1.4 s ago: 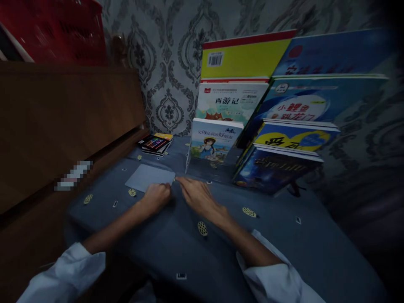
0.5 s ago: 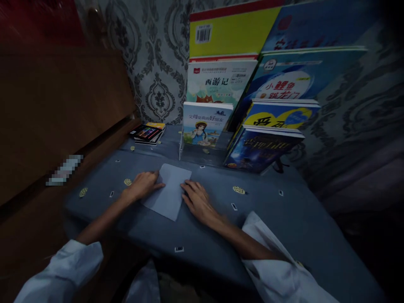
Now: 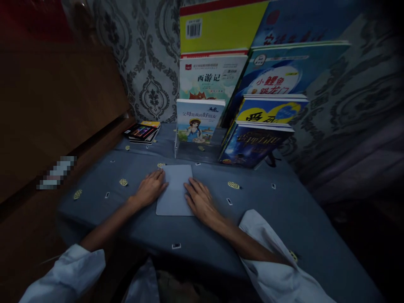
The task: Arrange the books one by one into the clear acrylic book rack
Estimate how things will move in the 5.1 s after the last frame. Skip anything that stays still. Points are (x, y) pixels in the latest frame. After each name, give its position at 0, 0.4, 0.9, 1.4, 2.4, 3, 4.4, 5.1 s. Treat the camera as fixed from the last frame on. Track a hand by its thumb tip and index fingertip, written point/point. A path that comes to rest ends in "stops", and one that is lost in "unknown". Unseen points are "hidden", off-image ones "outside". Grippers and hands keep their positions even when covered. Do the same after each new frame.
gray notebook: (175, 189) (177, 189) (178, 192) (178, 190) (179, 192) (179, 197) (183, 181) (181, 183)
left hand: (166, 183)/(165, 174) (171, 176)/(173, 168) (186, 174)/(194, 167) (172, 176)/(174, 167) (174, 186)/(179, 177) (189, 181)/(194, 174) (190, 204)/(198, 188) (173, 194)/(180, 185)
right hand: (187, 195)/(182, 185) (186, 194)/(182, 184) (186, 195)/(182, 184) (186, 195)/(183, 184) (186, 195)/(183, 184) (199, 180)/(194, 169) (198, 179)/(191, 171) (192, 188)/(186, 179)

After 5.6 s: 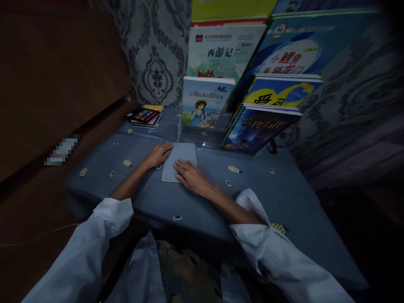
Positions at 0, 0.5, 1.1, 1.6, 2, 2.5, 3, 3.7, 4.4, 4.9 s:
gray notebook: (179, 161) (181, 165) (183, 165) (184, 163) (182, 158) (186, 152) (192, 146) (204, 151) (201, 127) (212, 81)
left hand: (171, 151)/(175, 146) (170, 148)/(173, 144) (174, 147)/(170, 144) (170, 145)/(172, 143) (170, 131)/(174, 138) (175, 136)/(175, 138) (178, 137)/(180, 137) (183, 159)/(190, 146) (185, 137)/(187, 120) (189, 96)/(189, 79)
right hand: (176, 176)/(170, 167) (164, 186)/(155, 179) (173, 175)/(170, 169) (172, 173)/(178, 160) (179, 170)/(177, 155) (195, 158)/(186, 148) (209, 158)/(203, 153) (219, 157)/(215, 150) (217, 135)/(212, 131) (230, 88)/(225, 87)

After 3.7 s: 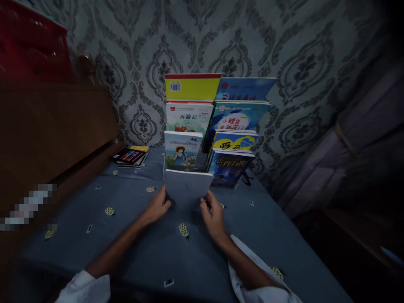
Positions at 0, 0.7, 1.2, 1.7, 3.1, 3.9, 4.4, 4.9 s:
gray notebook: (187, 192) (182, 169) (185, 135) (181, 145) (182, 152) stops
left hand: (169, 201)/(174, 186) (169, 178)/(170, 163) (169, 145)/(168, 132) (170, 148)/(168, 144) (168, 148)/(169, 149) (168, 148)/(168, 149) (169, 148)/(169, 145) (169, 149)/(168, 145)
right hand: (201, 197)/(197, 190) (195, 177)/(191, 173) (199, 141)/(195, 139) (196, 151)/(193, 145) (196, 156)/(195, 147) stops

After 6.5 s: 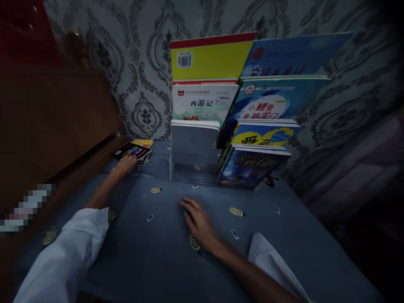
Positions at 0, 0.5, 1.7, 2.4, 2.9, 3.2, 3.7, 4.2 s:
black book with colorful pictures: (133, 152) (130, 187) (196, 241) (190, 238) (193, 236) (183, 224) (183, 226) (187, 229)
left hand: (132, 161)/(134, 160) (118, 207)/(130, 195) (166, 278)/(190, 254) (191, 211)/(190, 197) (189, 209)/(189, 196) (182, 200)/(184, 190) (197, 222)/(203, 209) (197, 278)/(209, 258)
right hand: (186, 213)/(177, 203) (184, 214)/(176, 205) (206, 225)/(199, 208) (207, 228)/(200, 210) (207, 279)/(205, 231) (200, 244)/(196, 217) (209, 217)/(207, 195) (209, 218)/(204, 198)

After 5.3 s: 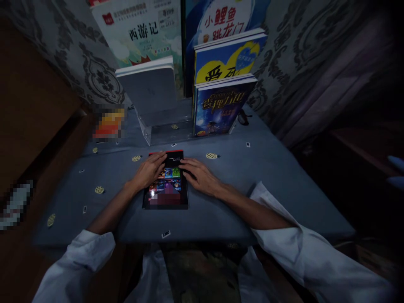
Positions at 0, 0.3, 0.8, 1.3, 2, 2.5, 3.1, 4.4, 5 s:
left hand: (164, 164)/(169, 156) (174, 160)/(183, 154) (173, 163)/(184, 156) (174, 187)/(188, 182) (155, 174)/(165, 168) (145, 162)/(156, 158) (148, 162)/(157, 158) (189, 204)/(196, 188) (160, 180)/(153, 166)
right hand: (183, 173)/(175, 167) (183, 173)/(175, 168) (185, 169)/(176, 165) (188, 168)/(176, 164) (177, 174)/(172, 165) (148, 185)/(143, 181) (162, 216)/(144, 211) (184, 206)/(179, 177) (180, 206)/(174, 183)

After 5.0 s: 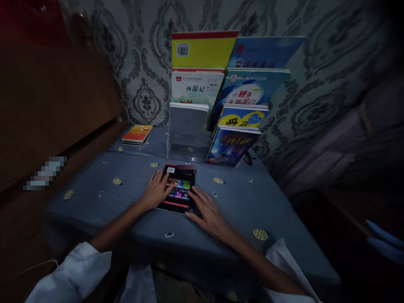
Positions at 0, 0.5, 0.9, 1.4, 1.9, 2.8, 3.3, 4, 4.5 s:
black book with colorful pictures: (177, 188) (177, 187) (181, 185) (182, 171) (190, 122) (188, 113) (190, 117) (189, 125) (189, 125)
left hand: (172, 186)/(168, 174) (170, 176)/(170, 166) (175, 174)/(173, 165) (169, 163)/(168, 158) (172, 124)/(170, 121) (173, 114)/(171, 112) (173, 117)/(172, 116) (174, 121)/(175, 114) (173, 119)/(174, 117)
right hand: (187, 212)/(186, 191) (184, 200)/(186, 182) (189, 194)/(197, 175) (196, 178)/(193, 177) (203, 134)/(205, 137) (202, 122)/(202, 124) (203, 126)/(202, 125) (201, 131)/(202, 122) (202, 135)/(199, 130)

